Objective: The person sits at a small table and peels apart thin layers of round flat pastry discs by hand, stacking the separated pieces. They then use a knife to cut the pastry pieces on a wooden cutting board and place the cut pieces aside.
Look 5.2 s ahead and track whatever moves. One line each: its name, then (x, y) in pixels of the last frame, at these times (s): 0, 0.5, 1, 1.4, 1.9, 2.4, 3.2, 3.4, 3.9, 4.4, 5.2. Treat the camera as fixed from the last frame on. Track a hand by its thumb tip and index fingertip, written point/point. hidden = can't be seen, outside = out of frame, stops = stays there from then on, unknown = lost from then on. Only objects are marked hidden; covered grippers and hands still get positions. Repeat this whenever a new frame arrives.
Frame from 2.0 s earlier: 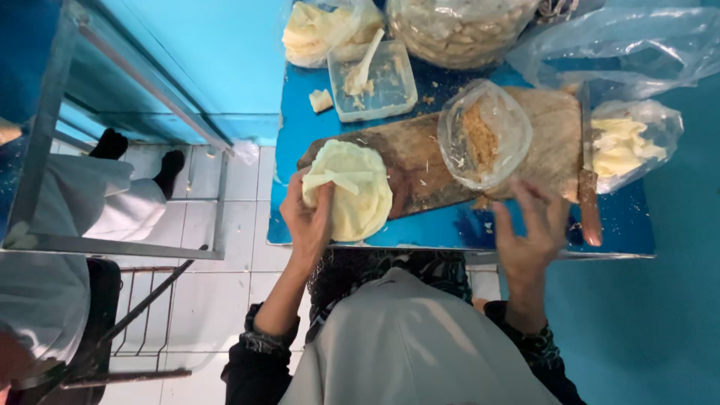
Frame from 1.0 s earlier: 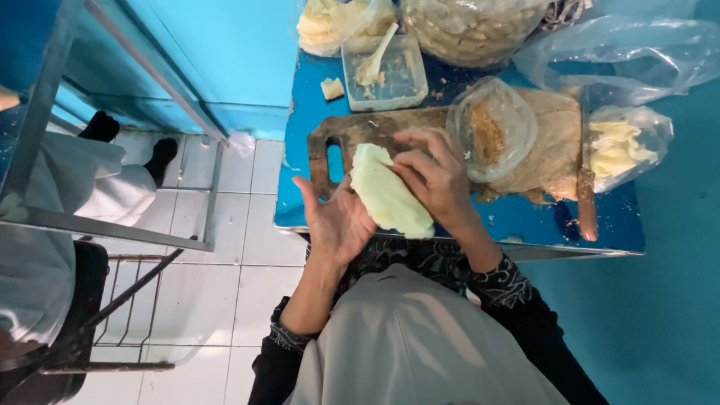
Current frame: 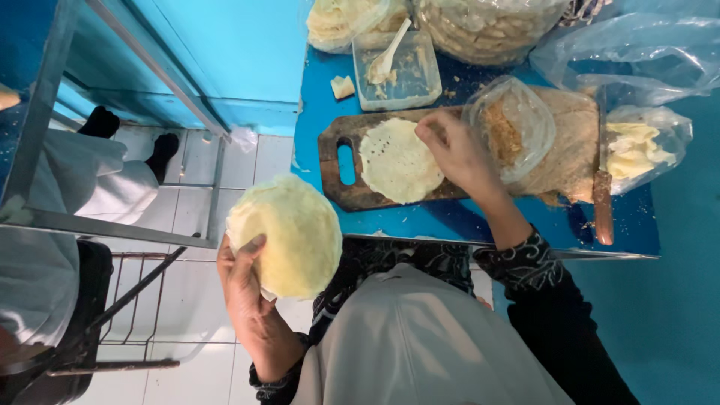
stack of round pastry discs: (286, 236) (326, 207) (375, 180) (379, 181) (390, 197) (389, 178) (395, 193) (402, 194) (398, 210) (327, 189) (329, 185)
thin perforated pastry disc: (401, 160) (415, 146) stops
thin round pastry disc: hidden hidden hidden hidden hidden hidden hidden hidden hidden (545, 193) (406, 205)
left hand: (259, 239)/(254, 212) (299, 211)/(296, 189) (366, 198)/(368, 178) (360, 201)/(369, 195) (378, 217)/(387, 204) (383, 208)/(388, 203) (383, 211)/(375, 200) (388, 217)/(384, 197) (340, 200)/(356, 195) (292, 186)/(264, 174) (366, 192)/(388, 182)
right hand: (416, 128)/(421, 123) (424, 156)/(433, 130) (386, 226)/(397, 198) (386, 224)/(397, 193) (395, 235)/(410, 204) (409, 205)/(414, 190) (423, 192)/(419, 182) (408, 190)/(415, 180) (455, 187)/(451, 172) (580, 185)/(584, 167) (435, 182)/(439, 162)

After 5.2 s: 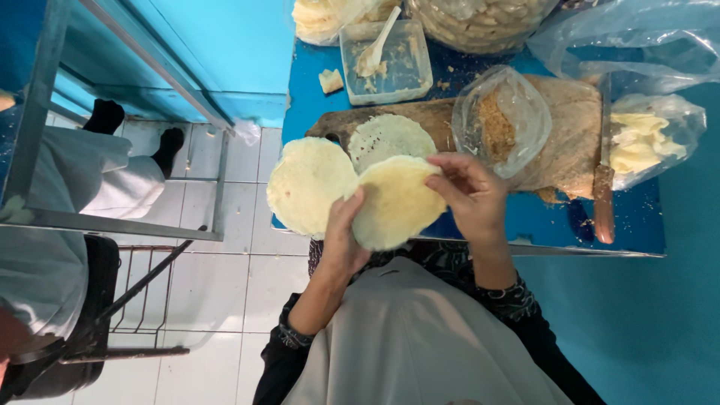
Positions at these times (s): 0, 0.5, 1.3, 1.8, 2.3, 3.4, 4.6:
thin round pastry disc: (398, 201) (396, 199) (404, 199) (394, 189) (400, 198) (263, 205) (277, 209)
left hand: (357, 189)/(381, 178) (369, 186)/(379, 190) (394, 207)/(394, 200) (374, 189)/(379, 174) (384, 204)/(382, 190) (241, 212)/(245, 202) (265, 205)/(269, 195)
right hand: (428, 178)/(432, 157) (409, 174)/(418, 151) (421, 193)/(424, 187) (429, 194)/(431, 188) (412, 192)/(414, 174) (396, 175)/(391, 165) (430, 136)/(416, 115)

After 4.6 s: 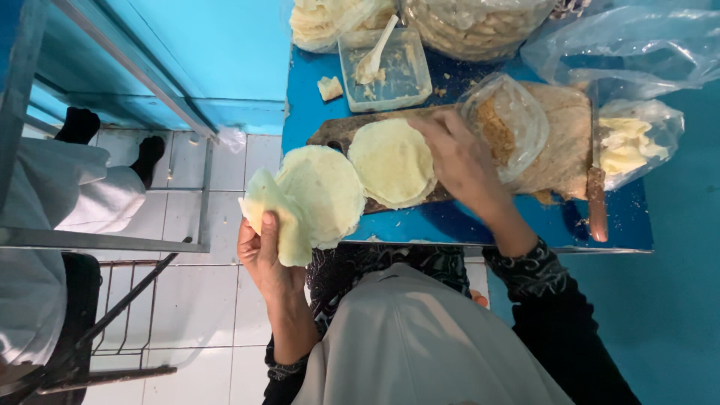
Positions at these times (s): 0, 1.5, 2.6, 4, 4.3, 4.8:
thin round pastry disc: (390, 162) (404, 149) stops
thin round pastry disc: (278, 218) (386, 186) (402, 191) (402, 212) (399, 197) (405, 213)
left hand: (266, 215)/(268, 205) (387, 207)/(384, 192) (377, 209)/(380, 211) (384, 189)/(386, 192) (392, 196)/(386, 196) (395, 198)/(393, 190)
right hand: (430, 142)/(416, 121) (411, 206)/(406, 192) (435, 196)/(431, 186) (421, 188)/(417, 189) (421, 197)/(426, 174) (406, 199)/(409, 192)

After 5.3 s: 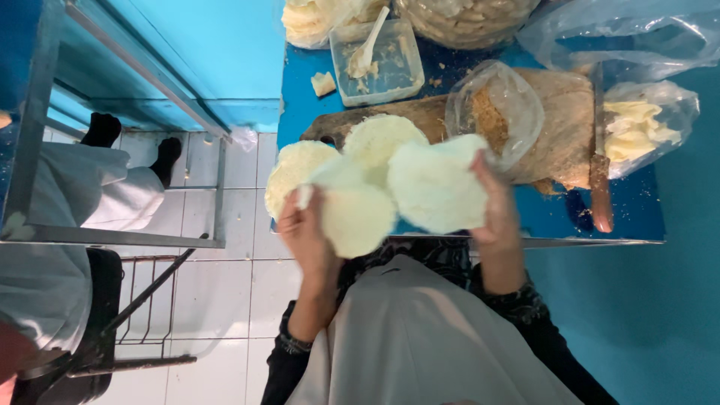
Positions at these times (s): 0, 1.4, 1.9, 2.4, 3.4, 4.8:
stack of round pastry discs: (295, 175) (295, 175) (295, 175) (295, 175) (310, 190) (347, 185)
thin round pastry disc: (439, 185) (387, 145) hidden hidden hidden hidden
thin round pastry disc: (351, 209) (364, 207) (394, 155) (388, 157) (390, 146) (390, 146)
left hand: (312, 194)/(313, 191) (330, 191)/(348, 183) (370, 145)/(358, 122) (365, 161)/(365, 140) (253, 213)/(247, 208) (331, 198)/(302, 171)
right hand: (482, 158)/(462, 154) (410, 211)/(387, 168) (415, 139)/(413, 107) (408, 138)/(405, 117) (338, 196)/(335, 191) (372, 159)/(375, 156)

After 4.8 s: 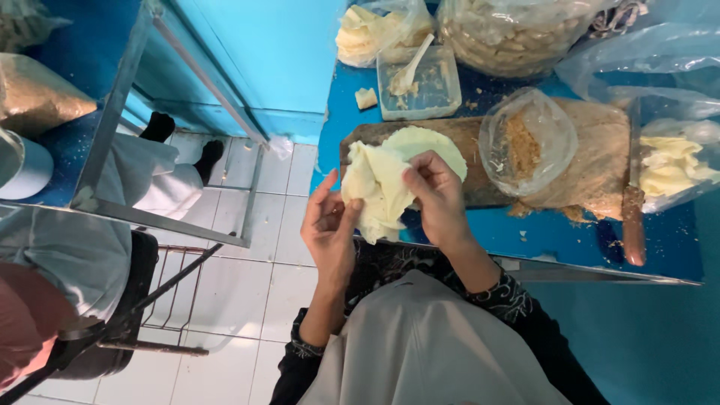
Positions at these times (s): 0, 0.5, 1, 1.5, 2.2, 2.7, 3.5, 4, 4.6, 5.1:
stack of round pastry discs: (377, 191) (379, 206) (394, 194) (344, 201) (326, 201) stops
thin round pastry disc: hidden hidden hidden (524, 170) (418, 205) (417, 206) (415, 196) stops
left hand: (359, 204)/(335, 175) (386, 221)/(364, 185) (371, 204)/(369, 187) (321, 189)/(312, 193) (378, 200)/(390, 196) (393, 206)/(403, 198) (402, 203)/(411, 187) (397, 197)/(402, 190) (390, 199)/(403, 195) (407, 206)/(410, 195)
right hand: (403, 170)/(406, 168) (397, 187)/(394, 185) (407, 179)/(400, 158) (527, 158)/(528, 133) (431, 200)/(425, 180) (432, 193)/(427, 184) (430, 185)/(425, 180) (422, 198)/(418, 192) (418, 202)/(423, 185) (425, 197)/(430, 183)

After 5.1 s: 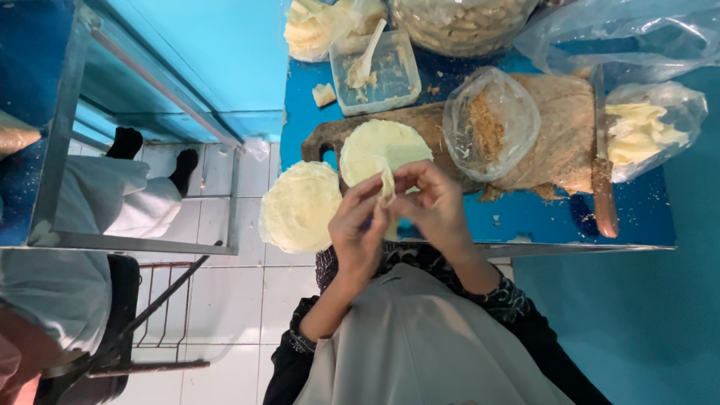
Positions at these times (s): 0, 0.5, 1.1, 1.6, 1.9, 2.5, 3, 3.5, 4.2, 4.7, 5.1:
thin round pastry disc: (388, 194) (386, 186) (391, 192) (391, 191) (398, 194) (394, 186) (398, 178) (390, 235) (378, 192) (381, 192) (318, 190)
thin round pastry disc: hidden hidden hidden hidden hidden hidden hidden hidden (414, 181) (410, 179) (444, 170)
left hand: (380, 202)/(383, 191) (382, 193)/(378, 187) (380, 182)/(381, 172) (372, 181)/(372, 177) (389, 178)/(387, 175) (381, 187)/(359, 156) (377, 201)/(376, 181) (393, 204)/(390, 192) (364, 194)/(361, 183) (364, 191)/(370, 189) (272, 191)/(278, 187)
right hand: (399, 190)/(402, 176) (402, 190)/(402, 182) (419, 180)/(419, 174) (413, 172)/(416, 165) (407, 175)/(405, 170) (416, 165)/(414, 147) (428, 172)/(440, 143) (392, 210)/(396, 184) (418, 172)/(425, 158) (421, 175)/(420, 165) (474, 135)/(477, 133)

